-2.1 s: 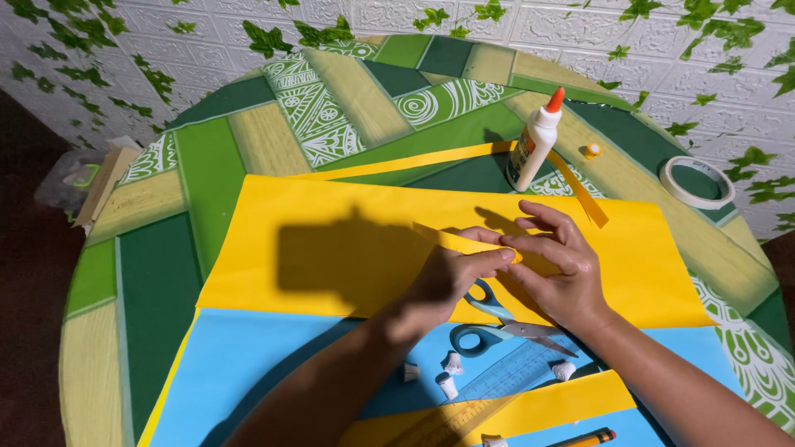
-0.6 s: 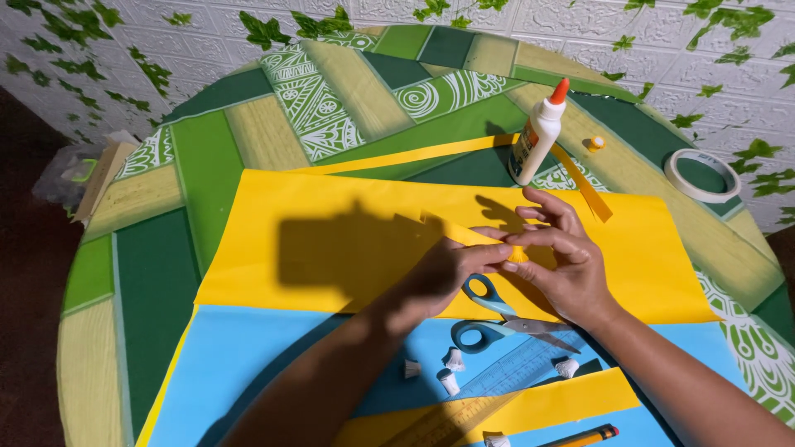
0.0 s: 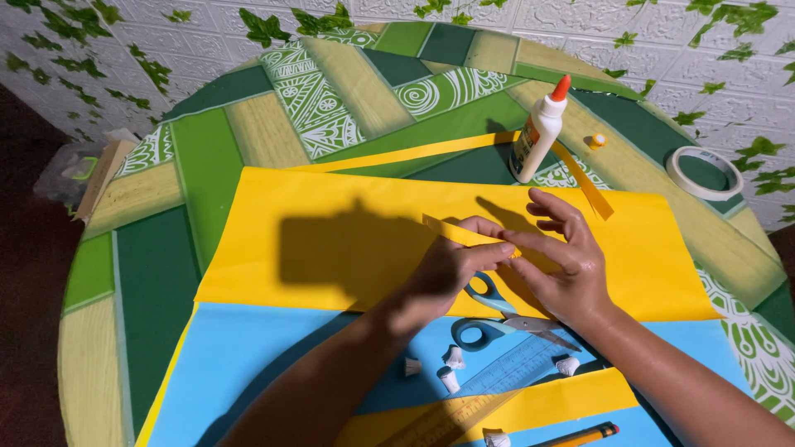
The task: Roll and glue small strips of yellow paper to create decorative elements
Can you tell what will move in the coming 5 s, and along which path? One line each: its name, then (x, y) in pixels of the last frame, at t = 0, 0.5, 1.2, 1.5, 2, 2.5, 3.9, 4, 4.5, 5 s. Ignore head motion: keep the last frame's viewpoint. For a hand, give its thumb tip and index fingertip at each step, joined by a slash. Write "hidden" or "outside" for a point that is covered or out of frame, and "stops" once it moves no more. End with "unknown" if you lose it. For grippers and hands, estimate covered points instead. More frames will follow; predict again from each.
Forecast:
left hand: (513, 241)/(511, 236) (516, 241)/(506, 238) (518, 239)/(511, 236) (522, 240)/(523, 238) (515, 246)/(511, 242) (512, 243)/(506, 235) (510, 242)/(501, 239) (512, 241)/(503, 239) (523, 241)/(528, 235) (521, 245)/(513, 235)
right hand: (504, 254)/(507, 236) (509, 250)/(512, 233) (509, 258)/(517, 239) (508, 262)/(515, 235) (508, 253)/(508, 234) (510, 250)/(512, 230) (510, 254)/(513, 235) (511, 254)/(514, 236) (511, 261)/(523, 228) (518, 251)/(524, 226)

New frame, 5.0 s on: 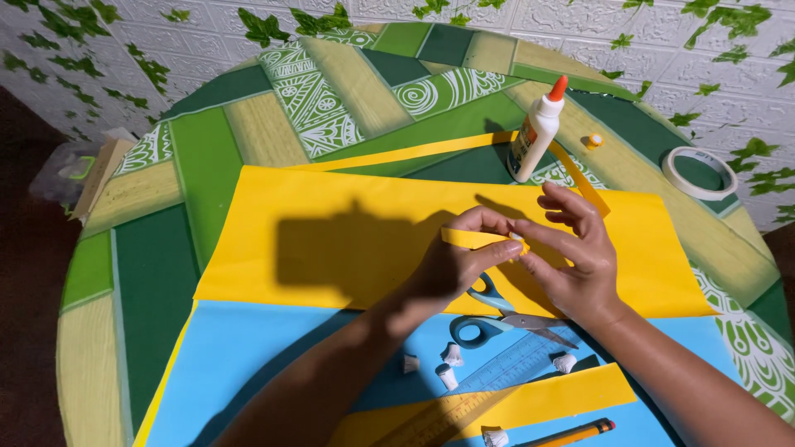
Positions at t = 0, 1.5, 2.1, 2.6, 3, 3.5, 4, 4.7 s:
left hand: (517, 243)/(509, 234) (515, 239)/(517, 235) (517, 244)/(517, 238) (510, 241)/(505, 234) (509, 236)/(502, 233) (509, 233)/(505, 233) (508, 231)/(506, 234) (523, 246)/(529, 238)
right hand: (514, 250)/(520, 224) (508, 258)/(512, 235) (503, 262)/(510, 233) (511, 250)/(514, 232) (515, 245)/(517, 229) (513, 249)/(513, 230) (513, 252)/(515, 235) (508, 265)/(520, 237)

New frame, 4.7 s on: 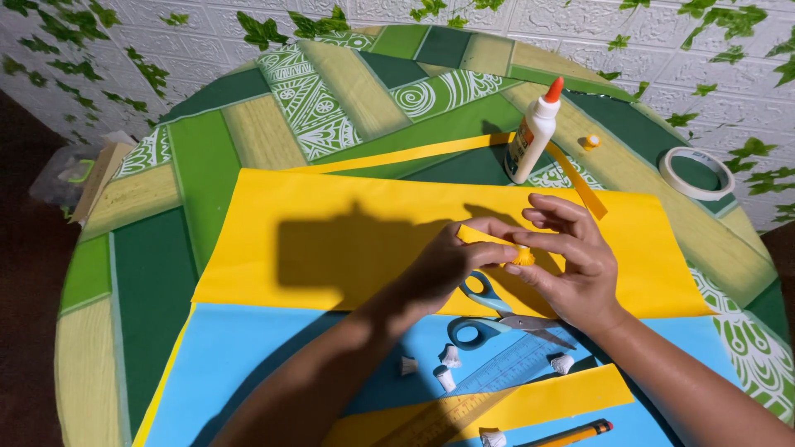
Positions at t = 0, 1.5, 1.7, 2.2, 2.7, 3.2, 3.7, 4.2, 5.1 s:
left hand: (521, 247)/(527, 239) (508, 242)/(505, 244) (511, 243)/(511, 241) (517, 246)/(520, 245) (510, 249)/(502, 238) (504, 242)/(502, 242) (518, 255)/(529, 252) (512, 245)/(511, 234) (505, 252)/(495, 242)
right hand: (506, 266)/(517, 238) (510, 255)/(516, 236) (509, 261)/(515, 240) (504, 262)/(510, 235) (518, 249)/(520, 231) (513, 251)/(516, 234) (505, 268)/(513, 246) (536, 243)/(524, 206) (518, 233)/(523, 218)

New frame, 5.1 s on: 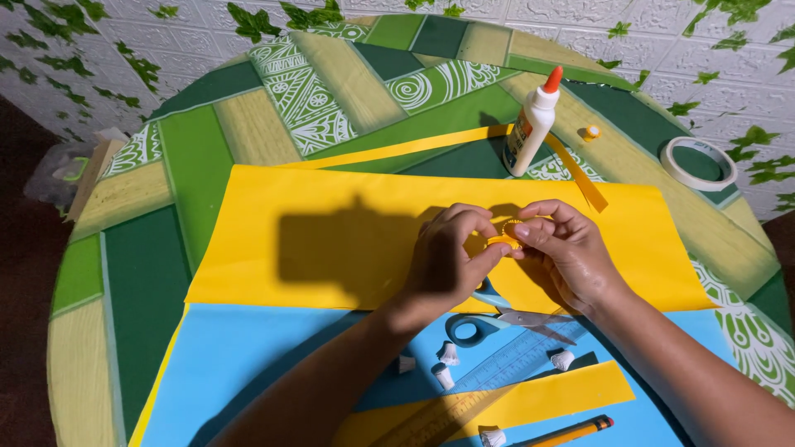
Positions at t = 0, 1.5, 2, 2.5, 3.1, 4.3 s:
left hand: (502, 246)/(491, 237) (502, 245)/(498, 245) (511, 253)/(527, 241) (498, 239)/(494, 231) (497, 226)/(496, 225) (497, 228)/(499, 218)
right hand: (515, 227)/(520, 212) (524, 233)/(509, 238) (527, 246)/(509, 229) (506, 247)/(497, 220) (509, 240)/(503, 215) (528, 220)/(509, 208)

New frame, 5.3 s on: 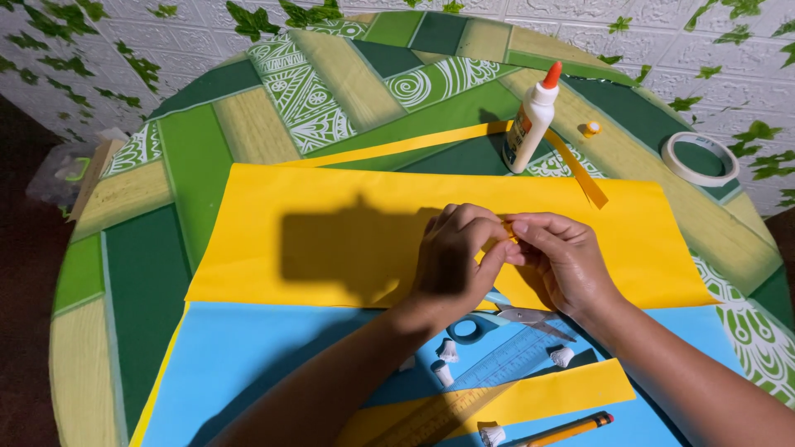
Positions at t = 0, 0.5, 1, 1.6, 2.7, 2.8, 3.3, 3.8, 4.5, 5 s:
left hand: (510, 242)/(502, 240) (502, 233)/(494, 232) (500, 231)/(498, 232) (489, 222)/(499, 203) (528, 136)/(513, 113) (512, 135)/(492, 117) (489, 167)/(467, 158) (497, 176)/(475, 159) (499, 181)/(480, 156) (498, 184)/(481, 156)
right hand: (514, 224)/(509, 217) (515, 233)/(506, 220) (510, 238)/(507, 219) (517, 229)/(516, 211) (516, 237)/(527, 218) (523, 238)/(528, 227) (528, 252)/(527, 249) stops

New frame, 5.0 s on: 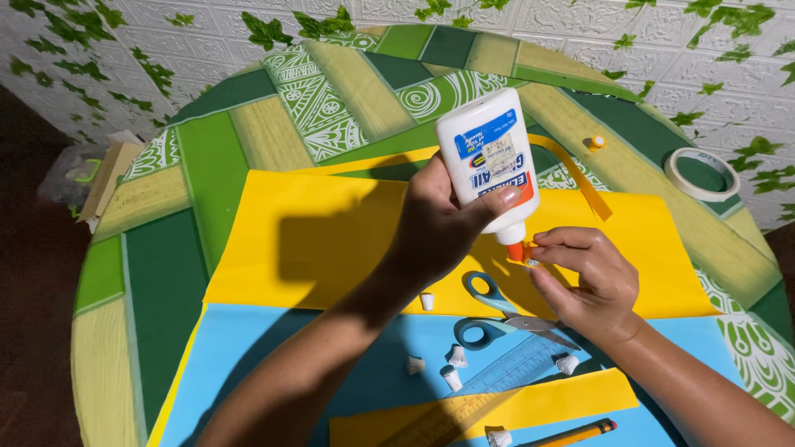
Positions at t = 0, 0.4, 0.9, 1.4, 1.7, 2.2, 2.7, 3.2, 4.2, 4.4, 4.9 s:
left hand: (508, 195)/(491, 167) (511, 194)/(495, 166) (500, 188)/(483, 166) (486, 214)/(507, 207) (520, 243)/(524, 229) (516, 241)/(516, 224) (516, 240)/(511, 222) (514, 236)/(507, 219) (514, 235)/(502, 214) (514, 236)/(502, 214) (527, 253)/(511, 218)
right hand: (531, 261)/(535, 253) (529, 260)/(533, 255) (538, 252)/(548, 242) (543, 246)/(547, 223) (542, 249)/(545, 225) (539, 248)/(545, 223) (535, 252)/(547, 221) (535, 252)/(550, 225) (531, 252)/(548, 226) (529, 253)/(547, 229) (534, 249)/(551, 224)

